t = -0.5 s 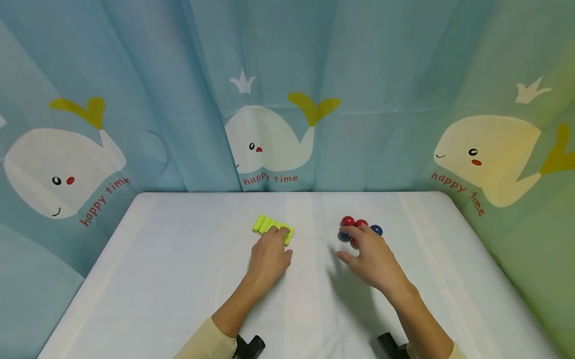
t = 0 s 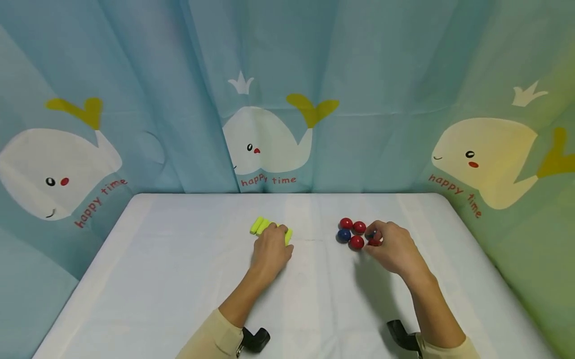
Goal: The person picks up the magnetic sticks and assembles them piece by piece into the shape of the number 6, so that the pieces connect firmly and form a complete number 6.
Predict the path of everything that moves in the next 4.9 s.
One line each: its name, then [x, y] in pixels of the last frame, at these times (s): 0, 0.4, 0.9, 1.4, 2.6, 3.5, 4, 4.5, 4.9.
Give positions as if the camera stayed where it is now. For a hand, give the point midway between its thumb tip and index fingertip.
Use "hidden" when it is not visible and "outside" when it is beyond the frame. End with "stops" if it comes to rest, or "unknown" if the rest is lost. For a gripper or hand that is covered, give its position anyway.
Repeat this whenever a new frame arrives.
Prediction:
yellow-green magnetic stick: [288, 236] [289, 237] [289, 240] [291, 244] [299, 250] [299, 251] [300, 252] stops
red magnetic ball: [375, 240] [376, 243] [376, 245] [377, 246] [380, 251] [340, 257] [331, 252] [327, 253] [327, 253]
left hand: [299, 240] [298, 241] [295, 243] [297, 246] [307, 252] stops
right hand: [377, 243] [384, 245] [386, 247] [387, 247] [389, 252] [350, 260] [341, 254] stops

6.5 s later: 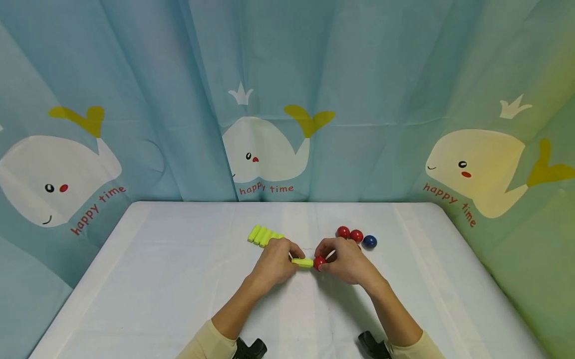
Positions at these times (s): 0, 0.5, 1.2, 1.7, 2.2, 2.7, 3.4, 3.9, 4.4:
yellow-green magnetic stick: [303, 262] [301, 262] [304, 264] [308, 265] [310, 269] stops
red magnetic ball: [320, 263] [318, 262] [320, 263] [325, 264] [328, 268] stops
left hand: [311, 262] [310, 262] [312, 263] [321, 247] [337, 242] [345, 244] stops
right hand: [330, 265] [328, 264] [332, 265] [335, 266] [338, 270] stops

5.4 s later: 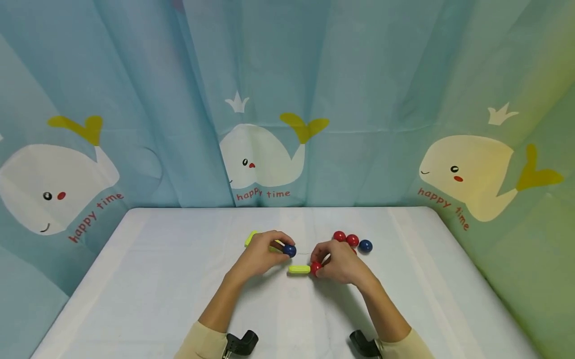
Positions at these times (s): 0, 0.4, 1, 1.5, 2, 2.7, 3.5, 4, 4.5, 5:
blue magnetic ball: [289, 250] [278, 250] [276, 253] [279, 255] [279, 256] [278, 262] stops
left hand: [303, 251] [292, 252] [289, 255] [291, 257] [292, 258] [291, 265] [284, 259] [284, 245] [288, 244] [289, 244]

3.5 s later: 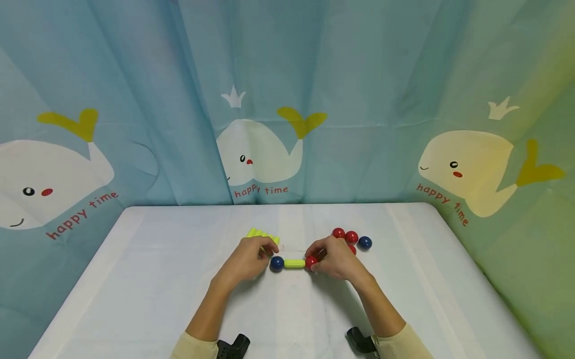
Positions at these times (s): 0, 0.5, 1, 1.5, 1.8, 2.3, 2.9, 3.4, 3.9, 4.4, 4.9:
yellow-green magnetic stick: [276, 241] [276, 241] [276, 241] [277, 241] [278, 241] [277, 239] [275, 243] [271, 248] [270, 262] [273, 272] [274, 279]
left hand: [283, 257] [283, 243] [287, 242] [288, 243] [289, 243] [289, 240] [288, 243] [284, 248] [283, 258] [286, 267] [287, 274]

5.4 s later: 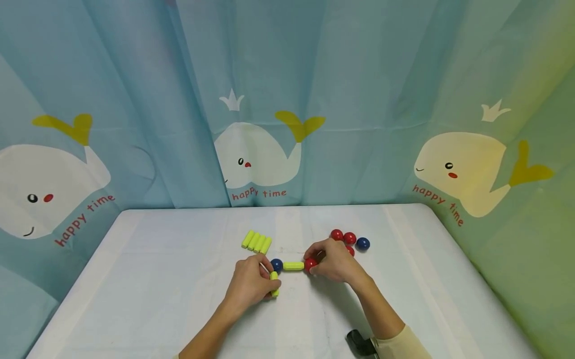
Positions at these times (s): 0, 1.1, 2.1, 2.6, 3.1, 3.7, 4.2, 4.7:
left hand: [286, 279] [287, 280] [283, 279] [283, 265] stops
right hand: [318, 267] [318, 267] [318, 267] [318, 267] [318, 267] [321, 266] [344, 252] [357, 250]

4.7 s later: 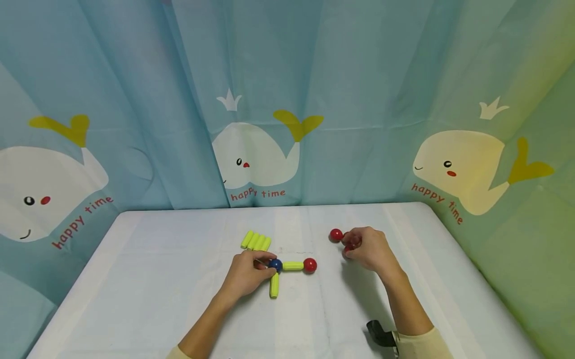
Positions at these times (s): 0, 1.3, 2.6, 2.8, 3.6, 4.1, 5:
red magnetic ball: [349, 248] [341, 261] [294, 299] [287, 304] [276, 305] stops
right hand: [357, 249] [352, 262] [304, 302] [299, 306] [287, 306] [287, 305] [296, 289]

